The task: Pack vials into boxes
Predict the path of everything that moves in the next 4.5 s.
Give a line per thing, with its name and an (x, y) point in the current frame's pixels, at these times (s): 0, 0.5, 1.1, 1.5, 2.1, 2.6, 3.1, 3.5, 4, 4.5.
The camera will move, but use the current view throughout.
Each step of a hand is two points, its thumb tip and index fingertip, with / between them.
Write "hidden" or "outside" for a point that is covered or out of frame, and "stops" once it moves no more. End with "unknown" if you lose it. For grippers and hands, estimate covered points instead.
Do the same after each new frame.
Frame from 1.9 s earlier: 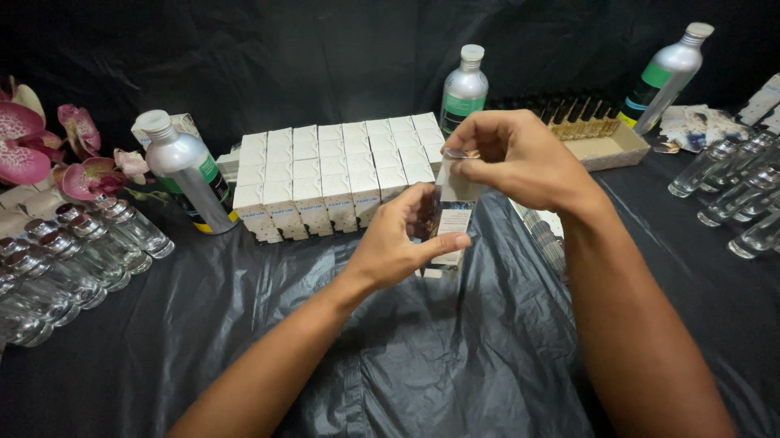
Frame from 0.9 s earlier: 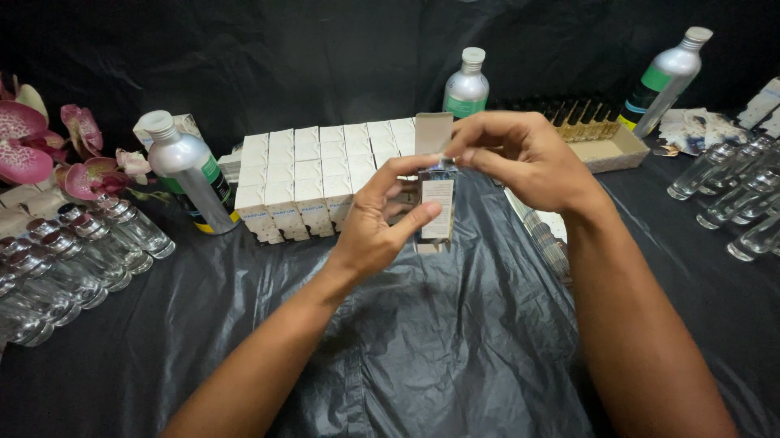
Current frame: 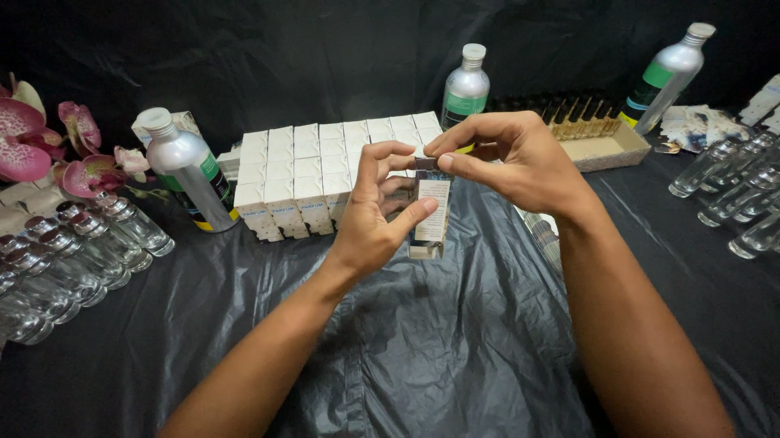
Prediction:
small white printed carton: (429, 207) (426, 204) (438, 210) (483, 227) (498, 204) (495, 207) (448, 222) (418, 234) (418, 242) (419, 242)
small amber vial with black cap: hidden hidden hidden hidden (526, 144) (526, 138) (485, 126) (420, 208) hidden hidden
left hand: (435, 203)/(410, 153) (431, 195)/(421, 165) (427, 224)/(413, 163) (490, 249)/(474, 215) (505, 218)/(489, 193) (500, 219)/(489, 194) (455, 236)/(441, 205) (427, 248)/(412, 217) (424, 254)/(416, 223) (422, 253)/(413, 218)
right hand: (440, 162)/(433, 159) (441, 175)/(438, 166) (455, 205)/(453, 127) (527, 109)/(533, 112) (538, 131)/(532, 119) (533, 131)/(531, 124) (515, 107)/(511, 80) (426, 203)/(420, 189) (413, 237)/(418, 233) (418, 231)/(418, 229)

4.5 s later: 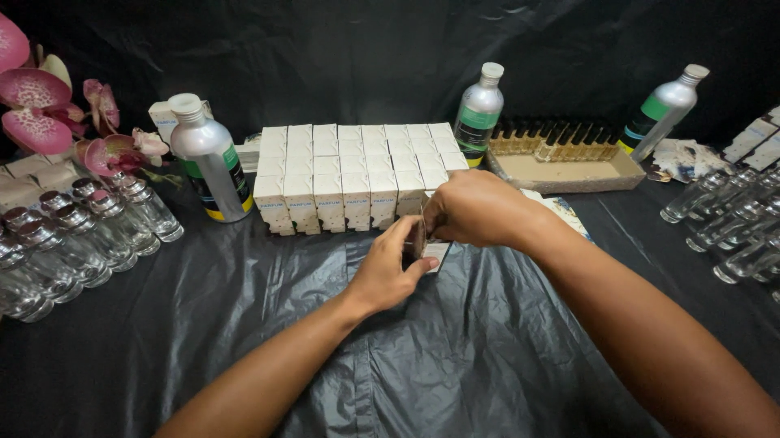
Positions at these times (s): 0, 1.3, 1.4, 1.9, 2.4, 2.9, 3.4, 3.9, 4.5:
small white printed carton: (433, 247) (428, 243) (428, 242) (428, 240) (433, 234) (438, 235) (468, 197) (458, 201) (456, 201)
left hand: (435, 258)/(428, 224) (433, 242)/(433, 216) (435, 244)/(426, 219) (431, 243)/(415, 217) (441, 251)/(426, 212) (433, 250)/(432, 207) (445, 214)/(442, 178) (439, 204)/(443, 180) (437, 196)/(443, 180)
right hand: (433, 237)/(432, 234) (441, 201)/(438, 185) (435, 213)/(431, 204) (433, 226)/(441, 224) (436, 233)/(434, 217) (446, 238)/(444, 222) (475, 198)/(481, 177) (461, 209)/(466, 172) (455, 212)/(460, 189)

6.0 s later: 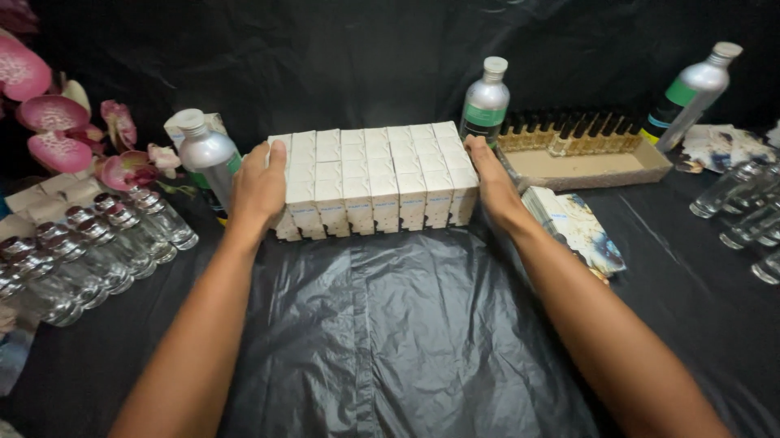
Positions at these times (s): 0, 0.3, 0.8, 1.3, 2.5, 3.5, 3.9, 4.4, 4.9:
small white printed carton: (585, 231) (585, 231) (585, 231) (585, 231) (588, 240) (576, 188) (472, 175) (423, 166) (436, 160)
left hand: (282, 139)/(269, 144) (283, 145)/(271, 138) (277, 147)/(272, 139) (291, 145)/(277, 139) (579, 229)/(572, 228) (612, 186)/(557, 167) (477, 163)/(472, 119) (435, 169)/(431, 123) (422, 162)/(419, 170)
right hand: (472, 139)/(459, 139) (461, 132)/(464, 129) (432, 115)/(440, 113) (446, 125)/(452, 118) (590, 228)/(601, 221) (577, 221)/(578, 154) (479, 207)/(471, 125) (432, 187)/(438, 116) (436, 163)/(460, 160)

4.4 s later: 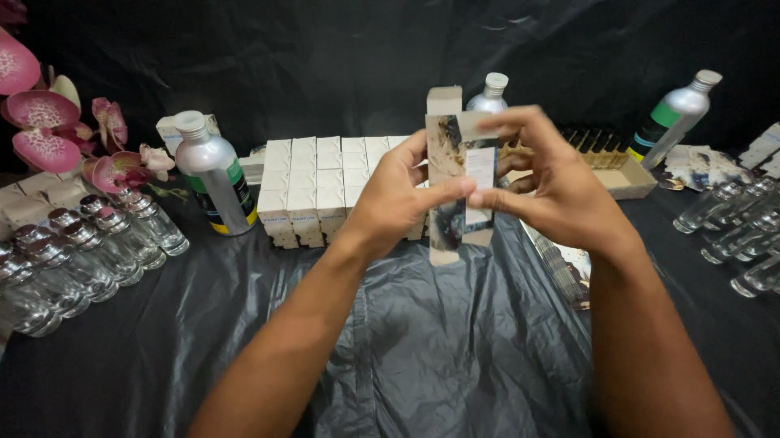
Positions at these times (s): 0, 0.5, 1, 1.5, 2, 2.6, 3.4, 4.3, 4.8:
small white printed carton: (459, 180) (470, 174) (465, 171) (458, 172) (454, 173) (468, 194) (466, 187) (494, 221) (490, 217)
left hand: (477, 184)/(469, 137) (457, 175)/(452, 183) (450, 159)/(442, 149) (447, 161)/(431, 175) (442, 162)/(420, 142) (487, 214)/(480, 165) (484, 208)/(464, 166) (503, 255)/(495, 207) (500, 252)/(487, 209)
right hand: (469, 202)/(478, 130) (468, 176)/(496, 175) (496, 169)/(490, 157) (464, 166)/(490, 181) (482, 179)/(511, 111) (493, 168)/(502, 124) (526, 155)/(522, 151) (509, 159)/(498, 148) (511, 159)/(494, 150)

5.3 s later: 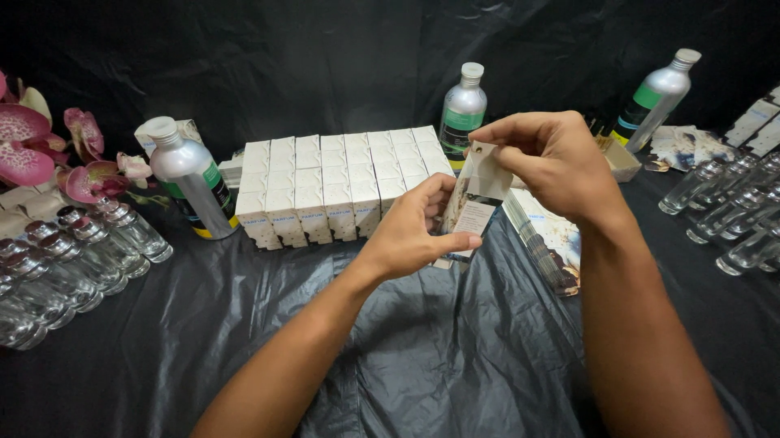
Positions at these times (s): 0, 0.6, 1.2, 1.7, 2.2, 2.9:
small white printed carton: (472, 209) (472, 210) (471, 208) (438, 173) (466, 227) (465, 227)
left hand: (482, 242)/(469, 202) (483, 243)/(471, 202) (480, 237)/(471, 202) (454, 188)/(423, 148) (463, 261)/(464, 197) (483, 248)/(466, 192)
right hand: (493, 149)/(472, 139) (498, 154)/(470, 141) (483, 164)/(472, 145) (461, 211)/(454, 166) (458, 242)/(456, 209) (474, 157)/(471, 151)

